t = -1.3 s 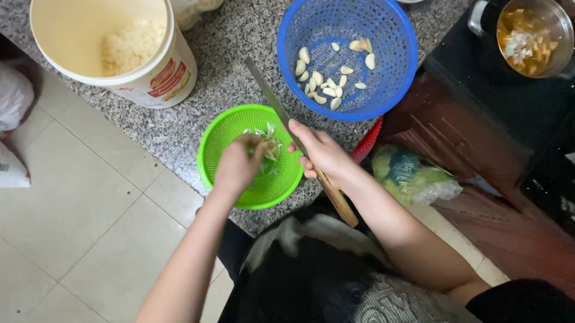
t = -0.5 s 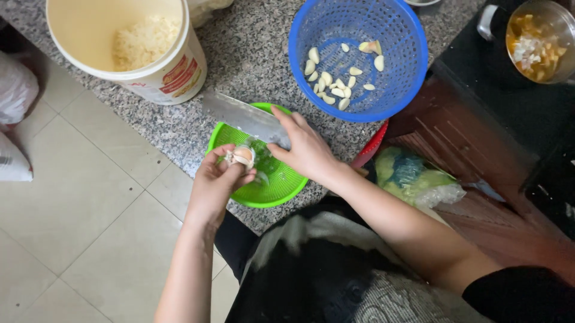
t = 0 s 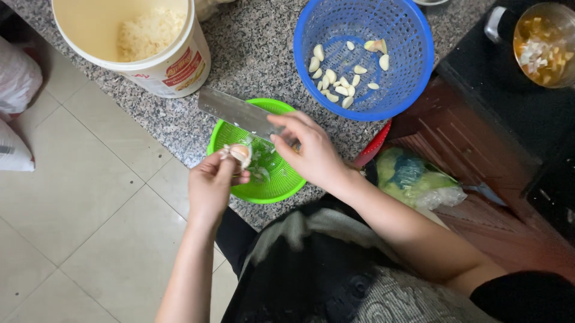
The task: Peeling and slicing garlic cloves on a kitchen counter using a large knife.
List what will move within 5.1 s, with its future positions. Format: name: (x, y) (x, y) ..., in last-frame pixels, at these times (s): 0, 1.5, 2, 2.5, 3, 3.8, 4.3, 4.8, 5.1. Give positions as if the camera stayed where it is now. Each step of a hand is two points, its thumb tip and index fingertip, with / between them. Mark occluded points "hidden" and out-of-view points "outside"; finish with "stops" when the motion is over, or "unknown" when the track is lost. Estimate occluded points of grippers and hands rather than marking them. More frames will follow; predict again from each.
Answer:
pinkish unpeeled garlic chunk: (238, 154) (253, 156) (243, 159) (238, 162) (235, 158) (255, 159) (258, 162) (255, 162) (257, 168)
left hand: (231, 159)/(237, 151) (251, 165)/(244, 144) (240, 167)/(238, 144) (233, 170)/(236, 149) (231, 155)/(231, 146) (248, 158)/(258, 155) (249, 163)/(264, 167) (246, 165)/(246, 166) (251, 171)/(252, 176)
right hand: (275, 138)/(269, 118) (269, 146)/(254, 140) (260, 161)/(253, 144) (274, 161)/(256, 158) (262, 158)/(254, 167) (259, 164)/(263, 175) (257, 172)/(257, 174) (257, 165)/(262, 163) (259, 175)/(272, 184)

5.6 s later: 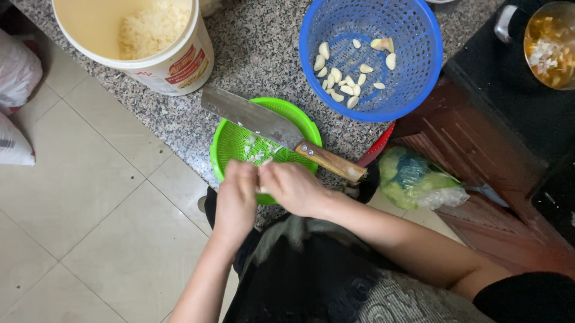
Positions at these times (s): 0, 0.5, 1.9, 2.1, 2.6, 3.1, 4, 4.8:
pinkish unpeeled garlic chunk: (261, 175) (265, 154) (263, 154) (262, 154) (274, 143) (262, 157) hidden hidden
slender garlic clove: hidden hidden hidden hidden hidden hidden (249, 159) (265, 158)
left hand: (247, 164)/(257, 178) (210, 155)/(231, 154) (253, 155)/(255, 152) (248, 155)/(253, 152) (252, 161)/(253, 160) (232, 151)/(241, 149) (241, 158)/(240, 155) (263, 154)/(261, 151)
right hand: (265, 168)/(264, 187) (276, 139)/(263, 153) (267, 153)/(274, 162) (271, 151)/(272, 161) (287, 137)/(266, 140) (266, 151)/(269, 160) (265, 161)/(262, 161) (275, 163)/(263, 137)

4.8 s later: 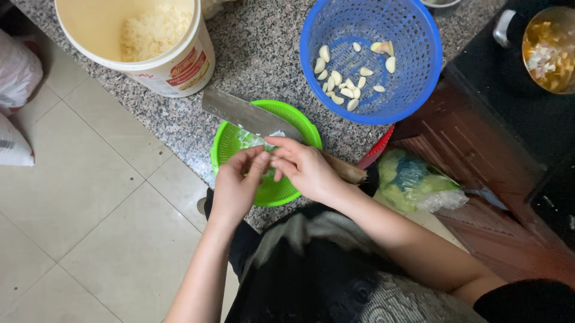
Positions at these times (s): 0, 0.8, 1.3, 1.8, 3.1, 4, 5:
large knife with wooden handle: (283, 132) (281, 135) (269, 157) (269, 157) (275, 147) (277, 151) (286, 150)
slender garlic clove: (267, 159) (255, 153) (255, 161) (256, 161) (257, 148) (257, 150) (242, 148)
left hand: (265, 155)/(263, 151) (252, 157)/(250, 150) (253, 157)/(252, 148) (252, 157)/(250, 149) (257, 153)/(253, 141) (260, 156)/(254, 148) (237, 150)/(245, 145)
right hand: (277, 163)/(265, 137) (281, 158)/(287, 121) (263, 171)/(256, 139) (266, 168)/(256, 139) (284, 140)/(281, 162) (287, 149)/(268, 140) (288, 140)/(281, 159)

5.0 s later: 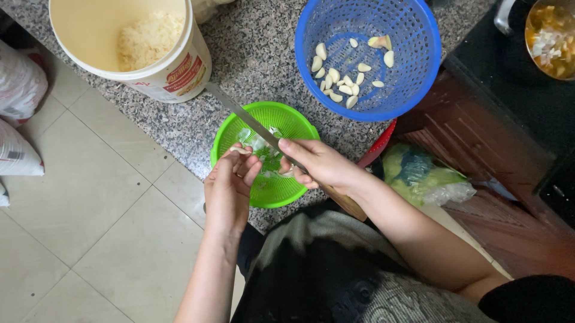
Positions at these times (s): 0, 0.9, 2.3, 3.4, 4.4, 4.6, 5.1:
large knife with wooden handle: (283, 150) (268, 157) (269, 152) (269, 152) (272, 148) (272, 148) (280, 148)
slender garlic clove: (240, 150) (252, 151) stops
left hand: (234, 152)/(243, 147) (250, 155)/(248, 142) stops
right hand: (285, 140)/(279, 159) (275, 164)/(258, 145) (279, 154)/(261, 142) (277, 155)/(259, 143) (279, 151)/(263, 136) (280, 151)/(263, 136) (291, 143)/(272, 146)

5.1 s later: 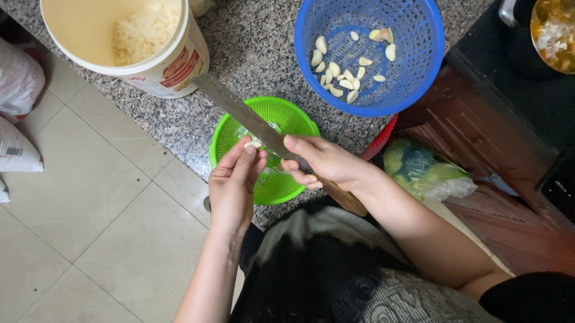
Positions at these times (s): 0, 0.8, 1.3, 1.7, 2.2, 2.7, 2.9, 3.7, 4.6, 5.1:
large knife with wooden handle: (279, 145) (290, 137) (282, 143) (314, 164) (308, 148) (319, 147) (321, 148) (333, 175) (323, 186) (307, 166)
slender garlic clove: (252, 144) (256, 151) (254, 150) (316, 108) hidden hidden hidden hidden hidden hidden
left hand: (251, 151)/(249, 140) (255, 158)/(253, 138) (253, 155)/(250, 136) (311, 111)/(310, 96) (302, 70)/(305, 60) (238, 149)/(239, 140) (238, 146)/(239, 143) (272, 147)/(267, 136) (268, 151)/(273, 153) (256, 140)/(262, 132)
right hand: (291, 140)/(272, 144) (298, 132)/(283, 145) (286, 144)/(276, 129) (292, 158)/(287, 162) (300, 138)/(293, 145) (314, 141)/(307, 150) (314, 152)/(307, 138) (317, 170)/(318, 152) (300, 179)/(306, 162) (300, 154)/(291, 152)

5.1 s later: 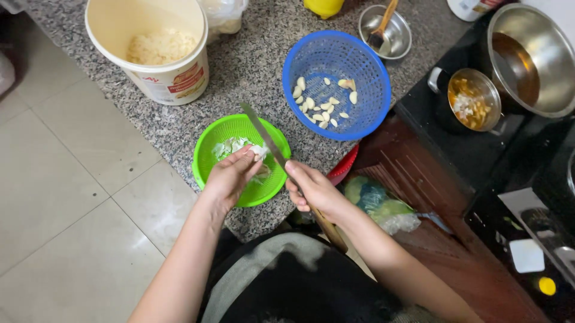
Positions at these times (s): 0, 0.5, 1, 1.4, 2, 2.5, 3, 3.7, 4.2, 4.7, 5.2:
large knife with wooden handle: (293, 178) (287, 166) (278, 170) (270, 179) (267, 170) (268, 165) (272, 167) (282, 159) (271, 164) (292, 147) (274, 158)
small garlic clove: (259, 153) (261, 164) (250, 167) (243, 165) (248, 159) (255, 155) (256, 157) (248, 153) (248, 156) (226, 158) (255, 157)
left hand: (248, 153)/(251, 149) (254, 166)/(256, 160) (252, 175)/(246, 164) (254, 167)/(242, 155) (252, 158)/(244, 153) (260, 158)/(249, 149) (264, 160)/(251, 152) (252, 158)/(234, 145) (249, 161)/(248, 146) (230, 160)/(228, 145) (262, 161)/(256, 154)
right hand: (290, 166)/(279, 166) (282, 153)/(275, 159) (278, 158)/(277, 177) (262, 180)/(260, 149) (263, 172)/(261, 148) (263, 164)/(261, 146) (267, 161)/(263, 149) (285, 120)/(282, 161) (268, 145)/(274, 164) (291, 116)/(289, 149) (274, 136)/(278, 160)

